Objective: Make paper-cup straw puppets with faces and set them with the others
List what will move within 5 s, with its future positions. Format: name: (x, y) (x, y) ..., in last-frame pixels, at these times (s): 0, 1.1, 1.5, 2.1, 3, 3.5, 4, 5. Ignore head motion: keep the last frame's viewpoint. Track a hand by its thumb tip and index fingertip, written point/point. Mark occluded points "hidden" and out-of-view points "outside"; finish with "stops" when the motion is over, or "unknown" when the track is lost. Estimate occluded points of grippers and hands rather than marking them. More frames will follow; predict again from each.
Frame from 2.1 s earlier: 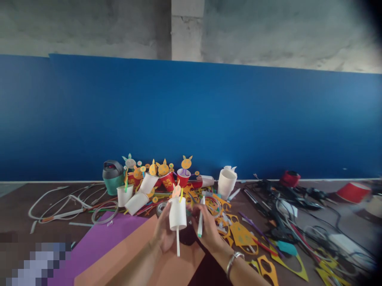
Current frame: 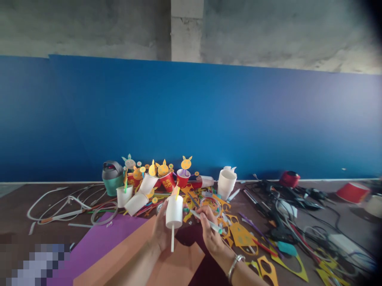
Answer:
white paper-cup puppet with peach face and straw: (174, 211) (165, 202) (166, 199) (164, 219) (163, 229) (170, 230) (170, 216) (170, 216)
white marker with teal ends: (206, 221) (190, 218) (194, 222) stops
thin roll of white tape: (213, 205) (213, 205) (213, 205) (213, 205) (213, 205) (213, 205) (208, 207) (197, 205)
left hand: (170, 201)/(179, 200) (159, 197)/(164, 191) (159, 193)/(161, 188) (164, 208)/(163, 203) (166, 224)/(154, 210) (173, 219)/(170, 209) (186, 208)/(184, 202) (190, 211)/(193, 200)
right hand: (203, 213)/(199, 216) (199, 222)/(187, 210) unknown

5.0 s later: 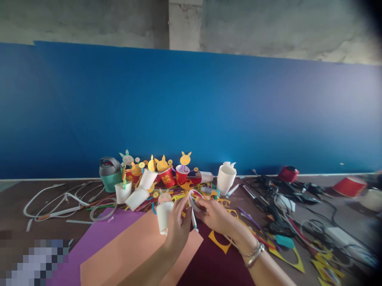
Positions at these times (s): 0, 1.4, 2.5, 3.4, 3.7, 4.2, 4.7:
thin roll of white tape: (196, 201) hidden hidden (223, 210) stops
left hand: (190, 207)/(193, 196) (189, 204)/(190, 209) (191, 205)/(194, 202) (191, 218)/(186, 194) (194, 216)/(189, 195) (192, 212)/(186, 194) (193, 205)/(192, 202)
right hand: (199, 212)/(199, 215) (195, 207)/(206, 215) (200, 199)/(198, 204) (196, 209)/(196, 214) (196, 209)/(195, 213) (196, 207)/(195, 201) (194, 203)/(195, 210)

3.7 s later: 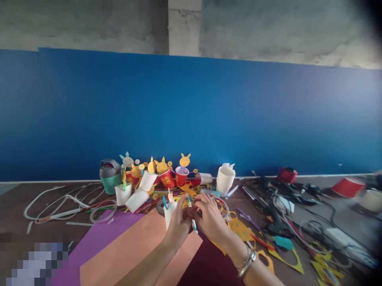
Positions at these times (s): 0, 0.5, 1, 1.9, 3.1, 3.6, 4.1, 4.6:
light blue craft knife: (211, 193) (211, 193) (211, 193) (209, 192) (192, 202) (208, 193) (217, 194) (217, 194)
small peach paper circle: hidden hidden (193, 204) (191, 204) (180, 197) (185, 199) stops
left hand: (193, 218)/(188, 196) (192, 213)/(186, 195) (193, 206)/(191, 203) (191, 205)/(191, 211) (179, 199)/(181, 202) (184, 199)/(185, 205) (188, 204)/(190, 208) (186, 201)/(189, 205)
right hand: (195, 210)/(194, 214) (196, 209)/(194, 202) (193, 205)/(194, 212) (211, 196)/(208, 189) (191, 204)/(187, 195) (211, 196)/(207, 189) (190, 200)/(190, 205) (191, 201)/(187, 202)

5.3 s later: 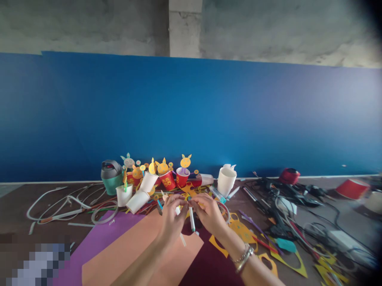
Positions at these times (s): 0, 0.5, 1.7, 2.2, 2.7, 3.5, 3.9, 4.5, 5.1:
white paper-cup puppet with peach face and straw: (173, 211) (173, 211) (173, 211) (173, 216) (180, 211) (187, 218) stops
small peach paper circle: (189, 201) (189, 199) (192, 201) (198, 195) (200, 191) (205, 199) stops
left hand: (187, 202)/(189, 207) (188, 202)/(189, 206) (191, 201)/(189, 210) (176, 208)/(164, 215) (180, 212)/(179, 210) (187, 218)/(187, 214) (188, 217)/(189, 213) stops
right hand: (192, 201)/(187, 204) (199, 197)/(197, 202) (195, 199)/(194, 206) (199, 192)/(201, 197) (202, 191)/(202, 191) (205, 200)/(205, 202) (203, 198)/(204, 199) (203, 199)/(206, 199) (203, 201)/(206, 201)

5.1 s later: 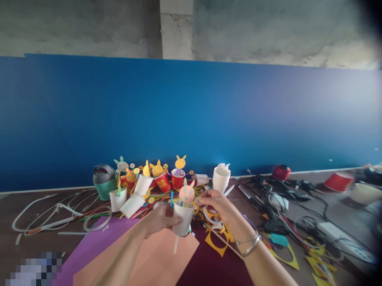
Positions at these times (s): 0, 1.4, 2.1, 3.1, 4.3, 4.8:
white paper-cup puppet with peach face and straw: (182, 218) (182, 216) (164, 209) (142, 216) stops
thin roll of white tape: (213, 217) (213, 217) hidden (212, 215) (192, 201) (191, 203)
small peach paper circle: (197, 199) (196, 198) (179, 195) hidden hidden hidden
left hand: (183, 220)/(185, 215) (183, 217)/(187, 207) (166, 205)/(163, 207) (170, 209)/(169, 212) (183, 204)/(183, 207) (182, 204)/(182, 209)

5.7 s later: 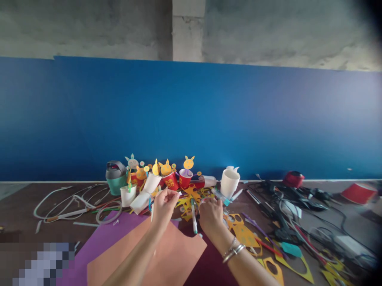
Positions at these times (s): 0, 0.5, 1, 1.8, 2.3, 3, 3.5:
left hand: (180, 193)/(177, 196) (179, 193)/(175, 195) (181, 195)/(180, 196) (188, 202)/(186, 204) (188, 202)/(186, 203) (186, 196)/(188, 199) (190, 201)/(189, 206)
right hand: (203, 209)/(202, 209) (182, 210)/(180, 210) (187, 201)/(186, 206) (191, 201)/(189, 206) (190, 201)/(190, 206) (187, 200)/(190, 204) (188, 198)/(189, 201)

